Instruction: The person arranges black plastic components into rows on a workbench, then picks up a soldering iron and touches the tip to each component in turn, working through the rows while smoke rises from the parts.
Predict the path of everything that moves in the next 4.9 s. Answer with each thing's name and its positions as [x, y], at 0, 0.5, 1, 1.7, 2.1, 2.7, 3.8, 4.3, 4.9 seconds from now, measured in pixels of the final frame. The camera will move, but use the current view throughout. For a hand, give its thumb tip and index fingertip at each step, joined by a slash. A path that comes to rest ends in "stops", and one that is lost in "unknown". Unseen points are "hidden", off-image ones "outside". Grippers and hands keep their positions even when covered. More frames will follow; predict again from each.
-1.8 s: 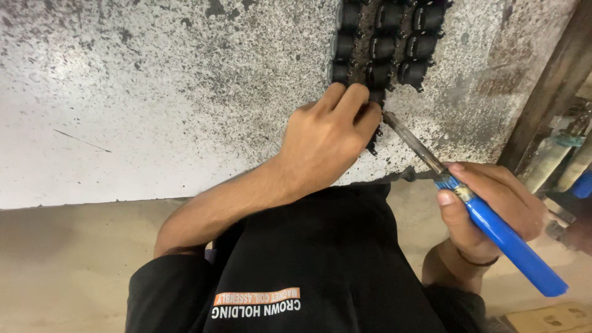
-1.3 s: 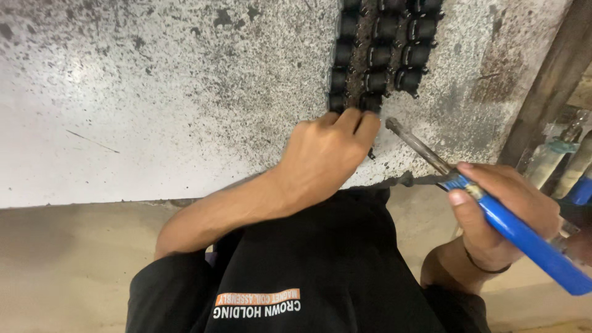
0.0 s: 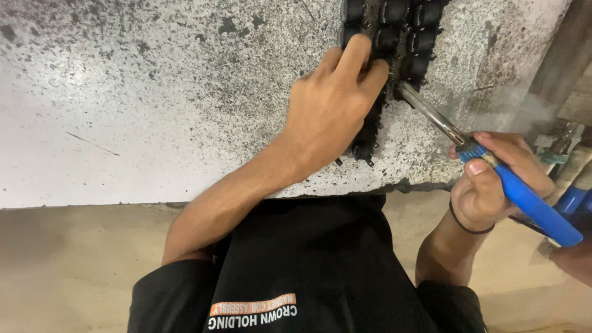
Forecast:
blue-handled soldering iron: [487, 161] [486, 162] [495, 137] [493, 133] [509, 124] [511, 98] [523, 63] [544, 53] [548, 24]
thin solder wire: [391, 74] [394, 61] [396, 49] hidden hidden hidden hidden hidden outside
left hand: [368, 79]/[383, 60] [373, 92]/[379, 81] [373, 54]/[384, 37] [372, 67]/[378, 54] [368, 59]/[383, 44] [382, 35]/[384, 28] [384, 6]/outside [371, 17]/outside outside
right hand: [480, 163]/[504, 146] [455, 154]/[475, 134] [486, 137]/[517, 122] [469, 126]/[484, 107] [494, 123]/[510, 102] [495, 102]/[508, 77] [510, 69]/[521, 41] [525, 63]/[539, 32] [533, 27]/outside

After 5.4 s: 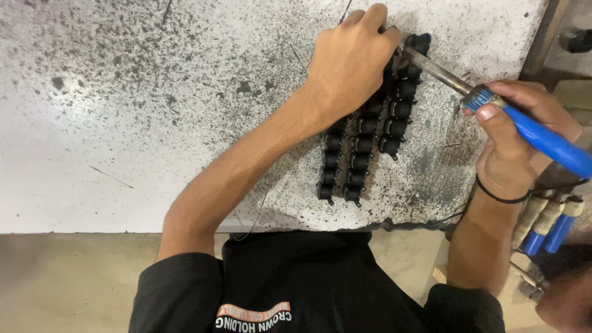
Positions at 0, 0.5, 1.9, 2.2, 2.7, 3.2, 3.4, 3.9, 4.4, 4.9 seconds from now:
blue-handled soldering iron: [498, 107] [497, 104] [471, 97] [493, 135] [493, 134] [449, 123] [452, 123] [454, 121] [454, 150] [445, 150]
thin solder wire: [400, 46] [402, 47] [370, 40] outside [370, 4] [350, 60] [354, 61] [364, 63] [355, 75] [364, 84]
left hand: [370, 49]/[388, 37] [374, 53]/[389, 39] [348, 47]/[360, 33] [342, 15]/[344, 2] [348, 14]/[359, 3] [334, 62]/[341, 55] [341, 64]/[346, 56] [350, 66]/[357, 58] [332, 76]/[342, 72] [349, 83]/[355, 77]
right hand: [484, 105]/[495, 92] [476, 98]/[485, 88] [456, 94]/[466, 78] [495, 134]/[500, 119] [483, 135]/[502, 120] [438, 124]/[450, 113] [438, 122]/[454, 109] [435, 115]/[455, 101] [446, 147]/[456, 135] [427, 143]/[448, 130]

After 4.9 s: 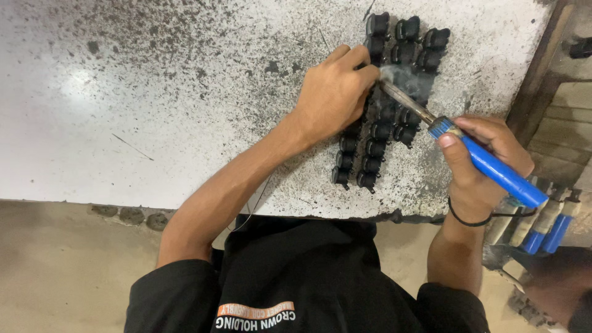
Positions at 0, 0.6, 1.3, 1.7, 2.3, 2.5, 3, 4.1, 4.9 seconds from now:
blue-handled soldering iron: [460, 140] [450, 166] [460, 170] [439, 187] [433, 186] [431, 186] [435, 198] [425, 221] [417, 225]
thin solder wire: [379, 80] [366, 96] [360, 85] [362, 118] [366, 117] [365, 117] [353, 124] [354, 148] [348, 155]
left hand: [365, 79]/[371, 73] [343, 94]/[358, 89] [349, 95]/[352, 91] [346, 120]/[355, 113] [348, 120]/[357, 112] [347, 121]/[355, 114] [338, 128]/[346, 121] [338, 150]/[346, 144] [343, 159]/[352, 152]
right hand: [444, 132]/[463, 121] [443, 165]/[455, 154] [448, 164]/[459, 156] [434, 187]/[446, 177] [421, 178]/[438, 174] [417, 177]/[435, 173] [431, 195]/[441, 186] [421, 219]/[431, 210] [402, 217]/[421, 208]

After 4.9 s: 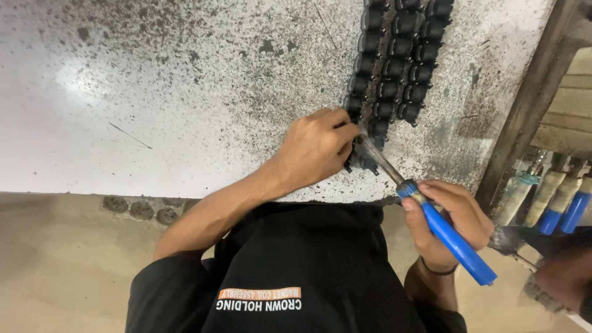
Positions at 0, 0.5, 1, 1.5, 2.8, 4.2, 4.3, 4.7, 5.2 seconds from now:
blue-handled soldering iron: [424, 205] [416, 212] [411, 217] [417, 224] [431, 235] [382, 220] [381, 221] [382, 220] [390, 221]
left hand: [345, 142]/[354, 134] [327, 149]/[338, 140] [333, 152]/[342, 146] [311, 154]/[325, 146] [321, 160]/[328, 153] [321, 166]/[325, 156] [321, 168]/[326, 157] stops
right hand: [407, 197]/[427, 187] [412, 208]/[421, 199] [391, 208]/[408, 197] [403, 216]/[414, 205] [417, 228]/[424, 208] [367, 219]/[375, 201] [367, 218]/[375, 200] [367, 218]/[374, 201] [373, 219]/[382, 201]

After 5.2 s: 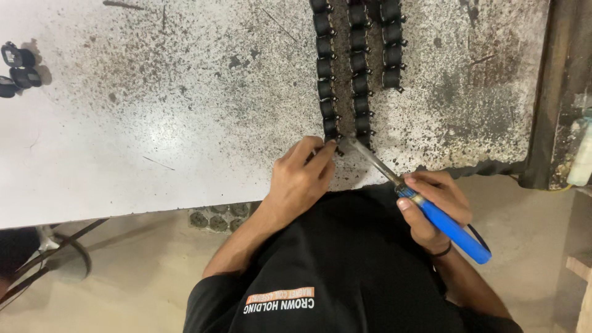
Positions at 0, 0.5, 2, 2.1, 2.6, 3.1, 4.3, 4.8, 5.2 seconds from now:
blue-handled soldering iron: [419, 200] [418, 201] [420, 179] [420, 179] [423, 181] [424, 178] [416, 162] [424, 151] [425, 154]
thin solder wire: hidden hidden [339, 128] [339, 126] [340, 127] [341, 128] [335, 107] hidden hidden
left hand: [328, 157]/[333, 143] [328, 157]/[333, 145] [326, 138]/[333, 125] [328, 134]/[334, 124] [331, 137]/[335, 125] [330, 134]/[334, 125] [321, 120]/[329, 106] [329, 118]/[333, 105] [328, 114]/[332, 105]
right hand: [399, 201]/[405, 179] [402, 200]/[407, 178] [404, 179]/[407, 159] [402, 180]/[407, 160] [407, 181]/[415, 160] [407, 181]/[413, 159] [402, 163]/[408, 140] [414, 156]/[411, 134] [414, 154]/[415, 132]

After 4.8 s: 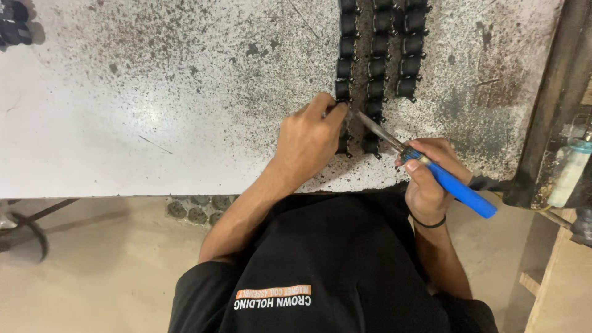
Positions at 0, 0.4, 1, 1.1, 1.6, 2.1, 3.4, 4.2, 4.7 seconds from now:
blue-handled soldering iron: [425, 162] [426, 165] [426, 163] [430, 160] [453, 148] [418, 145] [421, 139] [439, 135] [426, 128]
thin solder wire: hidden hidden hidden hidden [340, 110] [345, 86] hidden hidden hidden
left hand: [338, 119]/[343, 107] [336, 115]/[342, 107] [341, 114]/[345, 105] [341, 114]/[345, 105] [313, 123]/[326, 112] [324, 96]/[340, 82] [339, 88]/[343, 84] [342, 83]/[343, 83] [325, 42]/[349, 21]
right hand: [414, 166]/[414, 144] [415, 163]/[419, 143] [415, 161]/[417, 141] [416, 162]/[417, 142] [440, 152]/[446, 131] [409, 146]/[414, 127] [413, 141]/[417, 120] [433, 139]/[438, 120] [422, 131]/[424, 111]

